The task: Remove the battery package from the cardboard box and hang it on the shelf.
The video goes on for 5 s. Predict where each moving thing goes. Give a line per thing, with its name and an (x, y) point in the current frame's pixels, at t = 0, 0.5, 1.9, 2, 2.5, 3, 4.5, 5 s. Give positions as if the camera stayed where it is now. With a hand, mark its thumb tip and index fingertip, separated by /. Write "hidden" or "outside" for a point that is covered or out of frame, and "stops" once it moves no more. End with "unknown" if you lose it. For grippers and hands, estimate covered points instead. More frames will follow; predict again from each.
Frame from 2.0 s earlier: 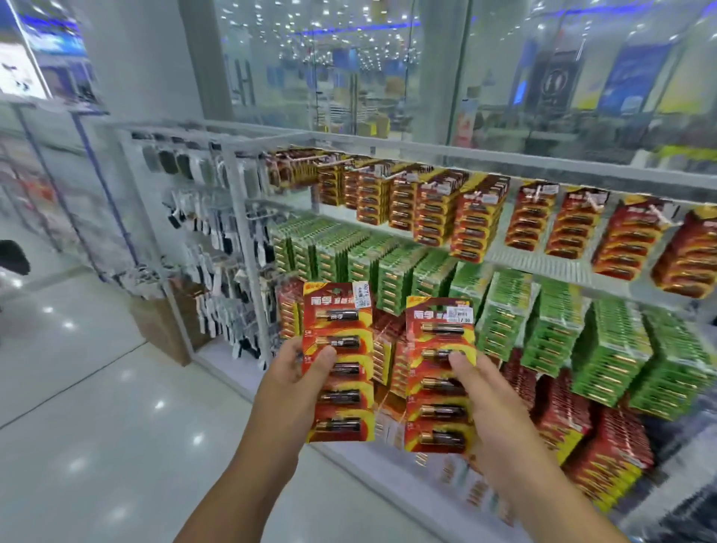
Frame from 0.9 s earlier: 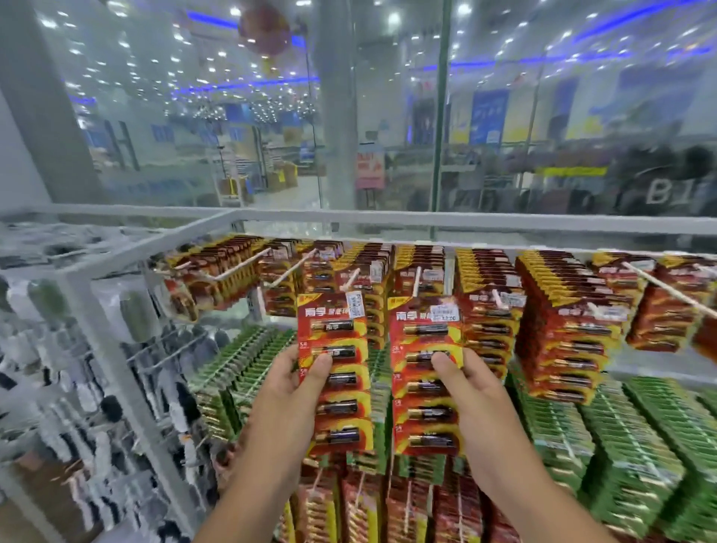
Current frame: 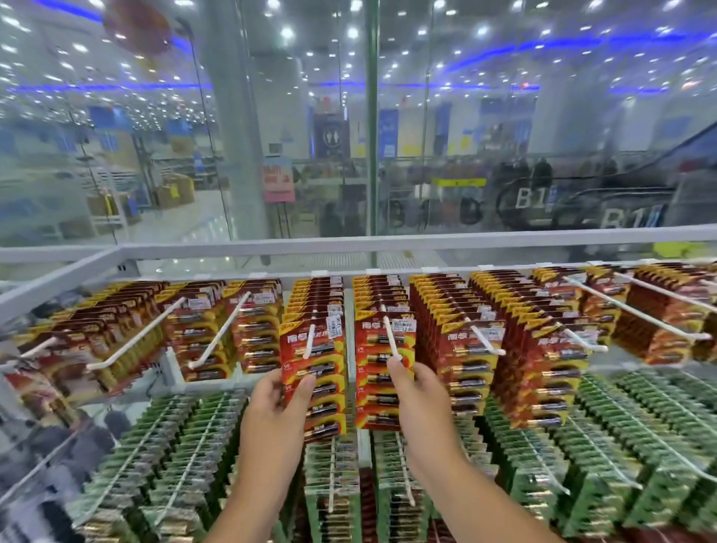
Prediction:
red and yellow battery pack: (315, 378) (321, 363) hidden hidden hidden hidden hidden hidden
left hand: (313, 365)/(299, 364) (306, 370)/(293, 371) outside outside outside outside outside outside
right hand: (392, 343)/(397, 348) (387, 341)/(398, 341) outside unknown

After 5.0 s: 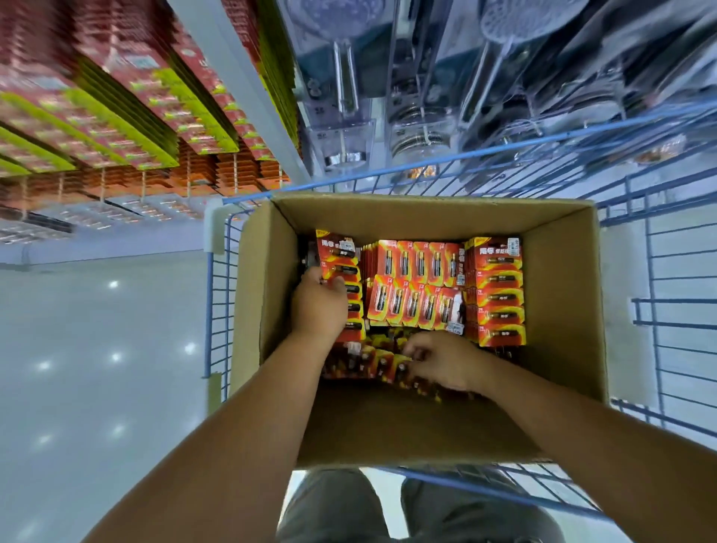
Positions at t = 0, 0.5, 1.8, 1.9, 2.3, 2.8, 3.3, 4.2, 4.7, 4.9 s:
red and yellow battery pack: (341, 287) (302, 287) hidden hidden hidden hidden hidden hidden hidden hidden
red and yellow battery pack: (401, 369) (514, 408) hidden hidden hidden hidden hidden hidden hidden hidden
left hand: (338, 271)/(335, 268) (294, 268)/(300, 246) unknown
right hand: (409, 366)/(401, 363) (521, 374)/(497, 353) unknown

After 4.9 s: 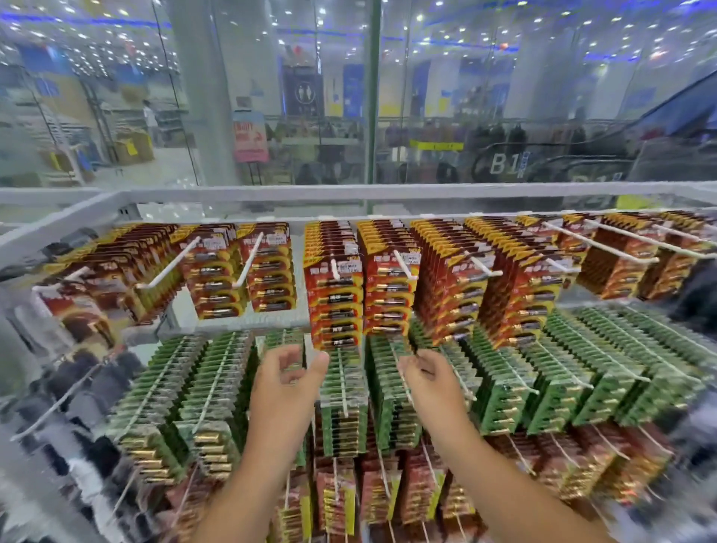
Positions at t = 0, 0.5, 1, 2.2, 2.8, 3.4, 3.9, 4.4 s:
left hand: (321, 346)/(303, 342) (488, 408)/(468, 391) outside outside outside outside outside outside
right hand: (402, 351)/(412, 345) (579, 422)/(581, 408) outside outside outside outside outside outside

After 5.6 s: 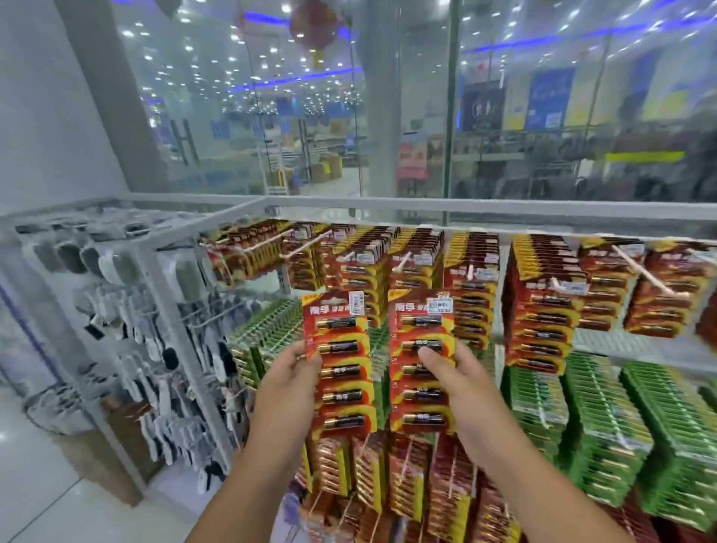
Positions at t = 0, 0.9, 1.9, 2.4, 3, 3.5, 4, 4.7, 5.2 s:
red and yellow battery pack: (339, 364) (334, 306) (344, 298) (350, 292) (351, 288) (351, 288) hidden hidden hidden
red and yellow battery pack: (422, 362) (391, 318) (391, 317) (403, 295) (402, 293) (402, 293) hidden hidden hidden
left hand: (319, 352)/(327, 346) (323, 294)/(332, 287) (333, 285)/(338, 276) (336, 284)/(340, 284) (327, 313)/(326, 310) (433, 417)/(432, 401) unknown
right hand: (422, 334)/(425, 322) (382, 293)/(423, 290) (385, 292)/(417, 289) (399, 279)/(420, 282) (399, 311)/(419, 313) (501, 465)/(521, 454) unknown

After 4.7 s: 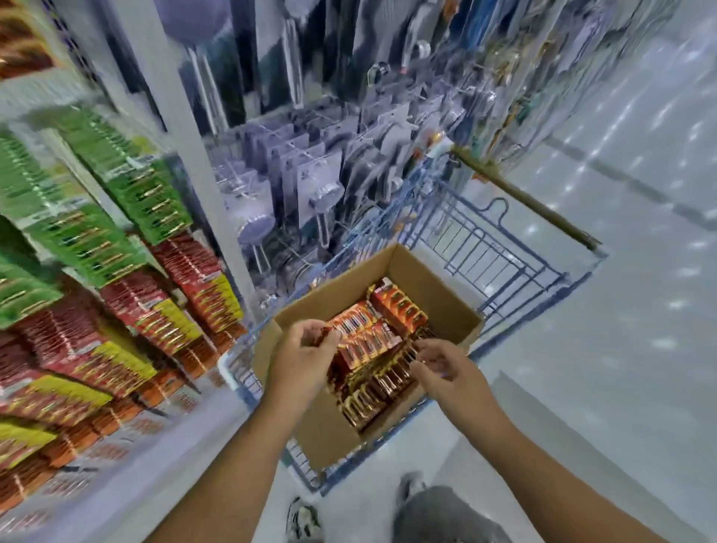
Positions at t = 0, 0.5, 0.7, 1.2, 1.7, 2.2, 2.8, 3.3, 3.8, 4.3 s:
red and yellow battery pack: hidden (336, 337) (336, 337) (336, 337) (336, 337) (331, 342) (336, 349) (342, 330) (357, 312) (318, 396)
red and yellow battery pack: hidden hidden hidden (380, 372) (376, 383) (378, 383) (376, 365) (375, 349) (387, 345) (380, 380)
left hand: (334, 330)/(326, 325) (346, 324)/(335, 327) (350, 342)/(342, 346) (328, 366)/(315, 374) (334, 366)/(311, 371) (327, 374)/(324, 369) (326, 365)/(326, 365) (320, 360)/(322, 356) (324, 347)/(329, 340) (282, 433)/(293, 419)
right hand: (411, 364)/(411, 348) (427, 320)/(421, 308) (422, 336)/(416, 329) (382, 371)/(376, 364) (374, 382)/(359, 373) (378, 374)/(364, 379) (381, 361)/(380, 363) (366, 314)/(361, 322) (366, 316)/(366, 326) (352, 366)/(348, 367)

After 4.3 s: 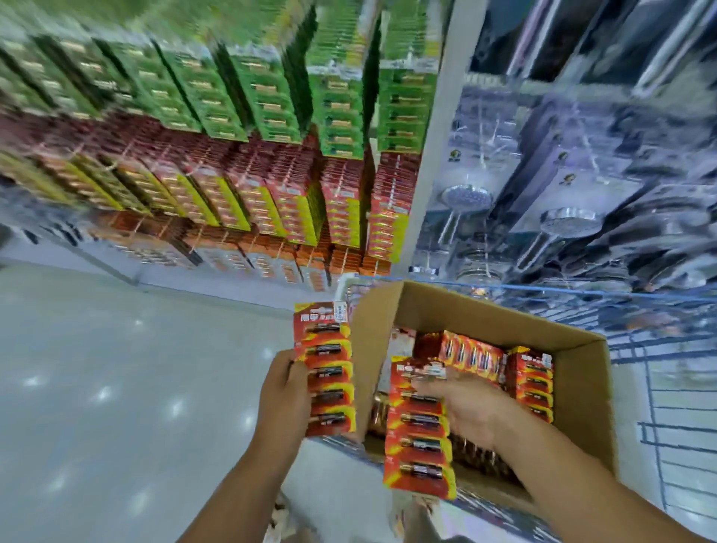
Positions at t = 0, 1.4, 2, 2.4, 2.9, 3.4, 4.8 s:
red and yellow battery pack: (326, 368) outside outside outside outside outside hidden
red and yellow battery pack: (419, 427) outside outside outside outside outside outside
left hand: (306, 362)/(322, 363) outside outside outside outside outside outside
right hand: (409, 385)/(407, 382) outside outside outside outside outside outside

